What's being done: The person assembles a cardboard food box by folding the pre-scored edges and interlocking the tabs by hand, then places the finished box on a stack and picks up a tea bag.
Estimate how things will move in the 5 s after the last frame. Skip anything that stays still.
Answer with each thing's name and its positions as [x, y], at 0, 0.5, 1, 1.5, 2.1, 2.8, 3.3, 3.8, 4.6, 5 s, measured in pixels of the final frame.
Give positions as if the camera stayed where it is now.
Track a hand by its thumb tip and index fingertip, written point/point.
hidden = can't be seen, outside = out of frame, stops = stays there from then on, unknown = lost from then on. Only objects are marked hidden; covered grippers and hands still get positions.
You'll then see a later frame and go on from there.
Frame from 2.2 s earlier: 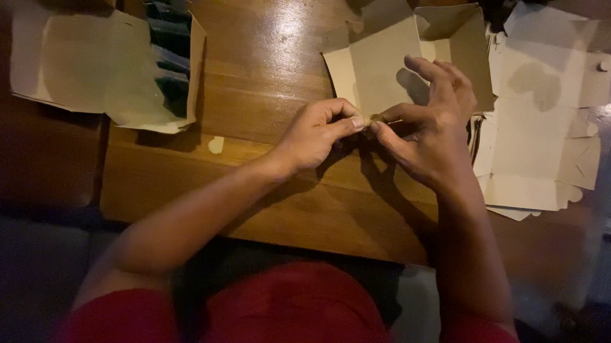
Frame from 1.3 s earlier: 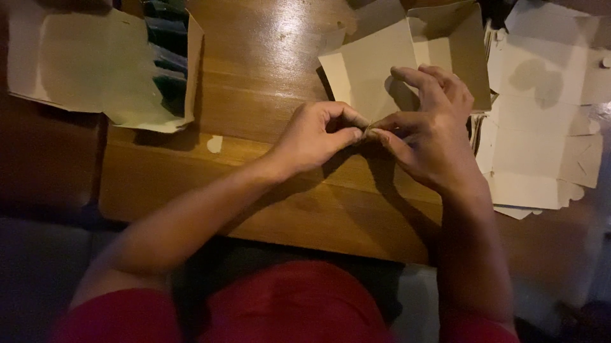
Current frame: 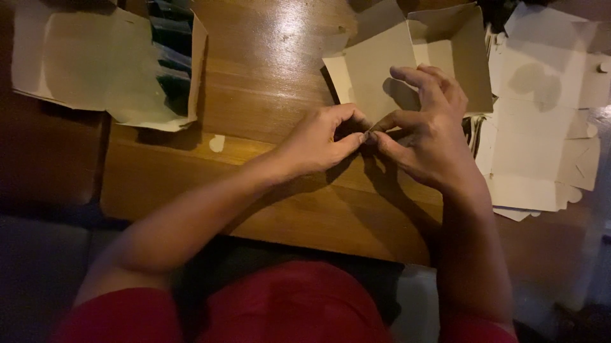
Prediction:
brown cardboard food box: [411, 67] [410, 68] [410, 71] [408, 71] [417, 74] [377, 111] [366, 120] [371, 137] [375, 85] [365, 85]
left hand: [364, 136]/[367, 134] [358, 132]/[361, 127] [356, 136]/[360, 130] [349, 123]/[361, 114] [347, 123]/[347, 112] [333, 72]/[342, 38] [326, 55]/[318, 24] [344, 66]/[335, 33] [335, 58]/[322, 6] [295, 64]/[322, 23]
right hand: [371, 135]/[380, 132] [368, 143]/[378, 115] [363, 143]/[372, 131] [363, 131]/[368, 136] [365, 139]/[381, 112] [333, 174]/[343, 168] [437, 81]/[441, 79] [406, 111]/[406, 93] [426, 75]/[427, 101] [450, 91]/[438, 80]

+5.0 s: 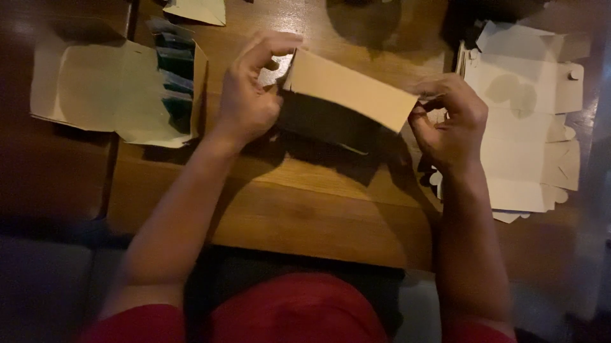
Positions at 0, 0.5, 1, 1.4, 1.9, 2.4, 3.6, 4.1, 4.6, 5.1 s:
brown cardboard food box: [346, 100] [339, 97] [338, 96] [354, 98] [353, 102] [345, 108] [342, 83] [349, 90] [353, 90] [359, 102]
left hand: [282, 84]/[303, 49] [261, 86]/[297, 54] [288, 79]/[306, 39] [287, 101]/[316, 51] [282, 109]/[312, 66] [276, 135]/[310, 70] [302, 110]/[303, 73] [308, 87]/[298, 92] [310, 80]/[301, 89] [308, 83]/[303, 97]
right hand: [423, 103]/[411, 94] [417, 113]/[407, 97] [376, 149]/[381, 80] [385, 135]/[393, 76] [384, 151]/[380, 89] [390, 158]/[365, 93] [361, 142]/[369, 80] [358, 133]/[404, 68] [408, 143]/[412, 70] [378, 171]/[413, 82]

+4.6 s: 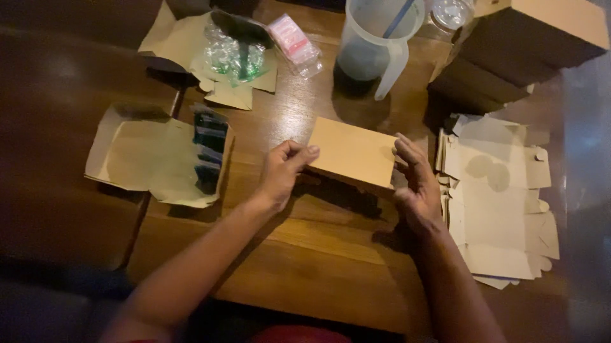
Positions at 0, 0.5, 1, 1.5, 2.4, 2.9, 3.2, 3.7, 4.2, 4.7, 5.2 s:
left hand: [319, 146]/[310, 152] [317, 148]/[312, 158] [314, 137]/[311, 149] [352, 182]/[298, 119] [352, 202]/[324, 128] [344, 209]/[336, 130] [342, 191]/[335, 133] [355, 200]/[341, 139] [360, 199]/[346, 153] [361, 204]/[344, 147] [364, 204]/[335, 141]
right hand: [398, 200]/[400, 142] [375, 223]/[401, 152] [382, 202]/[389, 156] [379, 185]/[393, 162] [370, 207]/[360, 174] [356, 193]/[364, 158] [344, 201]/[362, 155] [387, 179]/[383, 146] [376, 186]/[380, 144] [377, 185]/[374, 148] [383, 185]/[372, 150]

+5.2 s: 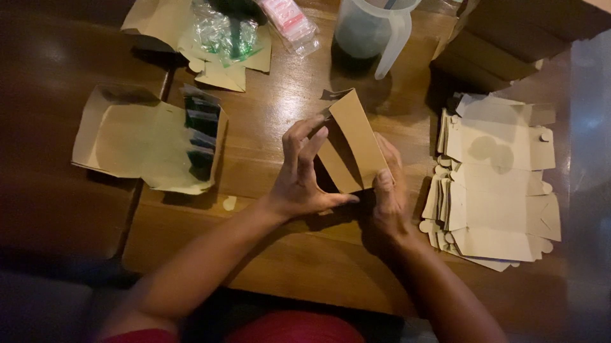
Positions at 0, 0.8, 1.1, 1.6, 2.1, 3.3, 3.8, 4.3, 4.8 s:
brown cardboard food box: [349, 141] [346, 144] [344, 144] [350, 146] [363, 142] [397, 148] [519, 61] [600, 2] outside
left hand: [359, 195]/[328, 129] [354, 200]/[322, 122] [332, 155]/[316, 110] [333, 149]/[318, 113] [330, 146]/[313, 117] [335, 152]/[331, 126] [347, 167]/[345, 150] stops
right hand: [380, 175]/[368, 137] [344, 184]/[352, 146] [331, 189]/[341, 150] [332, 187]/[348, 142] [365, 164]/[418, 129] [387, 181]/[429, 124] unknown

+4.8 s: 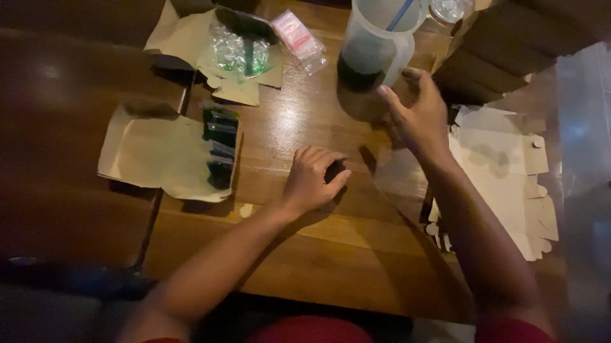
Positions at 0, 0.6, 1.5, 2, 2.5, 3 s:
translucent plastic pitcher with stirrer: [379, 40] [376, 66] [375, 117] [380, 125] [386, 126] [386, 126]
small clear plastic tea bag: hidden hidden hidden [224, 30] [238, 17] [378, 129]
left hand: [348, 175]/[344, 159] [332, 157]/[330, 148] [218, 44]/[215, 45] [221, 43]/[226, 32] [229, 26]/[229, 32] [336, 136]/[342, 122]
right hand: [383, 86]/[408, 72] [376, 114]/[392, 115] [363, 192]/[358, 186] [377, 186]/[377, 181] [388, 192]/[385, 175] [424, 161]/[422, 134]

